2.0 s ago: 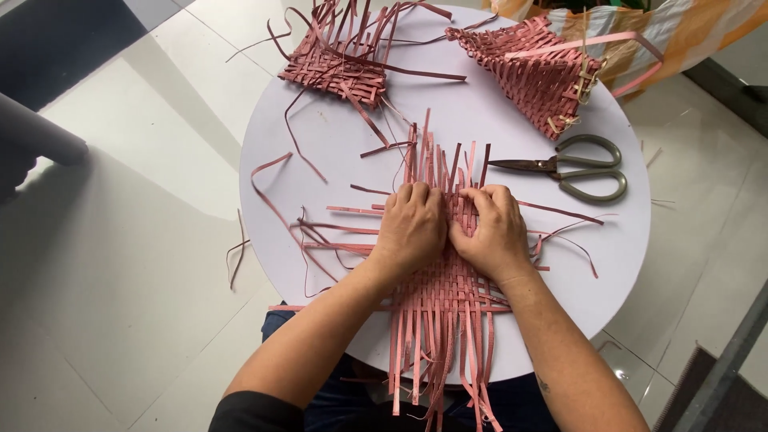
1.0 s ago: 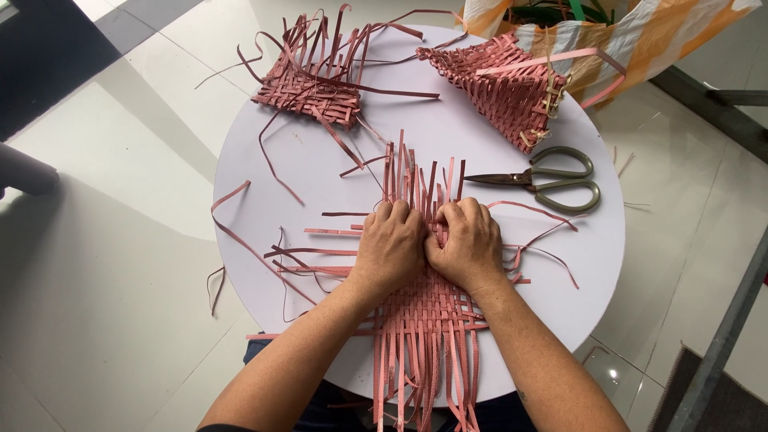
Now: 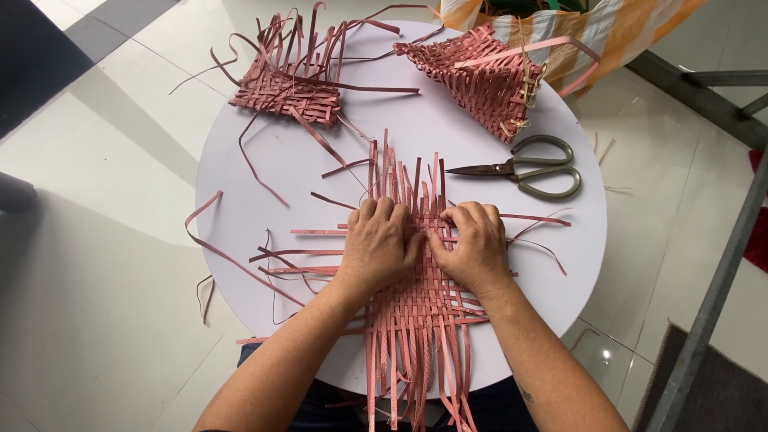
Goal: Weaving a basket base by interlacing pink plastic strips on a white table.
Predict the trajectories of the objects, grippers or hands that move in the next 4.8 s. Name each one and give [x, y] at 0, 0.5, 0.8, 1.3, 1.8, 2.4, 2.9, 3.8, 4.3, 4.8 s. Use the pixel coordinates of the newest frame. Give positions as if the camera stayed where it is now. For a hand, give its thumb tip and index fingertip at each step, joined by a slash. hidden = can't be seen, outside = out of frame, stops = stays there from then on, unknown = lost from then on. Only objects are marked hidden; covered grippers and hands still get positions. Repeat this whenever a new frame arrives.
left hand: [418, 241]/[401, 224] [418, 240]/[400, 224] [409, 241]/[391, 227] [386, 217]/[389, 205] [381, 234]/[375, 226] [381, 235]/[376, 231] [377, 241]/[370, 229] [381, 237]/[367, 232] stops
right hand: [432, 235]/[443, 220] [432, 234]/[443, 223] [422, 240]/[412, 222] [413, 228]/[407, 219] [413, 233]/[406, 220] [398, 234]/[392, 221] [400, 237]/[393, 226] [400, 236]/[398, 221] [399, 237]/[392, 222] [399, 237]/[391, 219]

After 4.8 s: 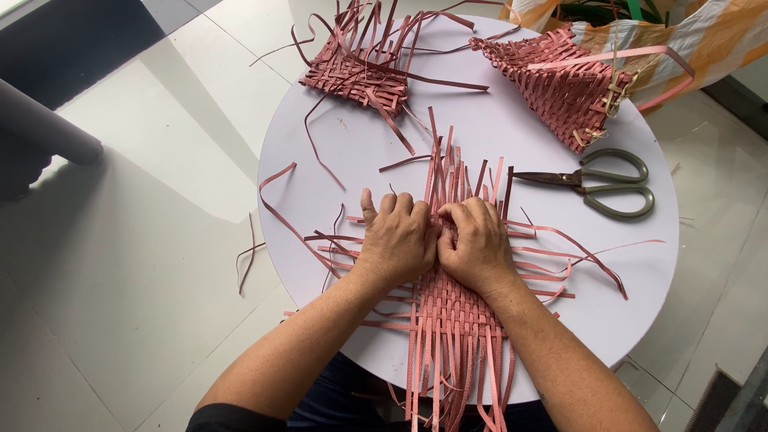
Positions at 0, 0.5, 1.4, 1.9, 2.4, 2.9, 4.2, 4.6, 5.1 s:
left hand: [433, 235]/[418, 226] [433, 235]/[419, 225] [437, 232]/[420, 223] [434, 232]/[422, 225] [438, 236]/[435, 225] [436, 233]/[446, 221] [459, 238]/[448, 227] [461, 236]/[450, 228] [457, 240]/[457, 226]
right hand: [448, 234]/[443, 215] [448, 235]/[445, 219] [454, 243]/[459, 221] [452, 241]/[459, 218] [453, 242]/[459, 222] [480, 231]/[474, 217] [470, 240]/[474, 226] [472, 240]/[475, 229] [483, 243]/[493, 223]

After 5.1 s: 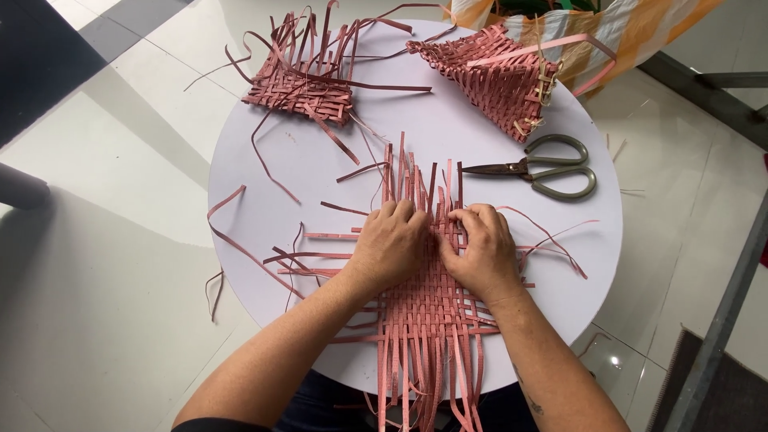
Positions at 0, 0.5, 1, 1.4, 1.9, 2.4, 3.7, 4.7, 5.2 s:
left hand: [419, 241]/[418, 227] [425, 240]/[427, 236] [431, 240]/[454, 225] [434, 248]/[454, 233] [431, 241]/[450, 232] [431, 239]/[430, 229] [423, 246]/[421, 234] [405, 250]/[393, 236] [405, 252]/[391, 235]
right hand: [444, 241]/[451, 220] [448, 242]/[454, 227] [461, 243]/[460, 239] [474, 242]/[465, 232] [465, 240]/[458, 229] [463, 244]/[457, 233] [452, 240]/[445, 230] [449, 242]/[444, 226] [424, 271]/[415, 255]

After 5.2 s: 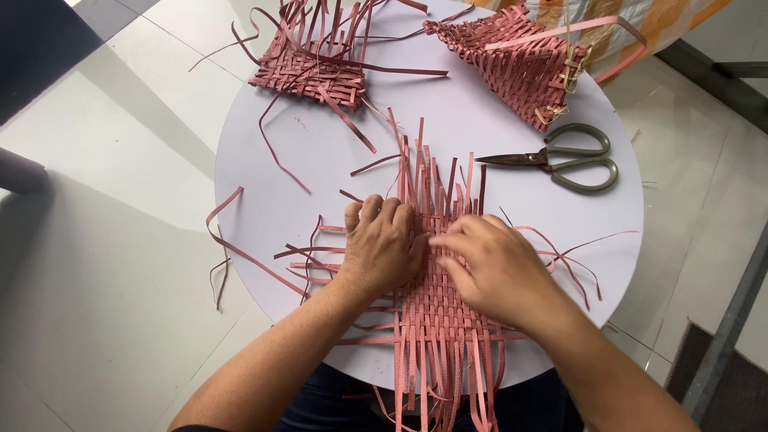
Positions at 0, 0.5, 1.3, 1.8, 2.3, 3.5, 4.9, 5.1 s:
left hand: [421, 242]/[407, 225] [417, 241]/[411, 221] [414, 242]/[412, 240] [439, 243]/[435, 238] [454, 238]/[457, 219] [451, 239]/[451, 229] stops
right hand: [443, 262]/[434, 246] [442, 238]/[434, 220] [470, 220]/[461, 202] [470, 222]/[464, 182] [474, 202]/[467, 178] [472, 238]/[469, 239] [461, 251]/[452, 242] [465, 238]/[459, 243]

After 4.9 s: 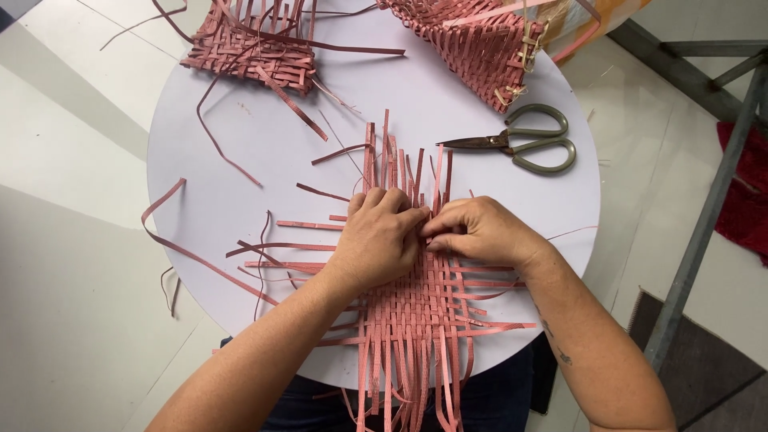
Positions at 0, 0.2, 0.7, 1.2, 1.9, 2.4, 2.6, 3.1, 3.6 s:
left hand: [413, 233]/[423, 219] [413, 229]/[421, 218] [427, 251]/[423, 211] [425, 255]/[421, 210] [425, 254]/[414, 214] [425, 255]/[414, 214] [424, 254]/[414, 214] [429, 256]/[420, 211] [432, 256]/[416, 215]
right hand: [427, 242]/[417, 232] [430, 227]/[425, 233] [434, 235]/[420, 227] [434, 227]/[420, 219] [431, 229]/[417, 225] [431, 221]/[423, 213] [427, 222]/[422, 218] [434, 223]/[428, 217] [434, 224]/[424, 220]

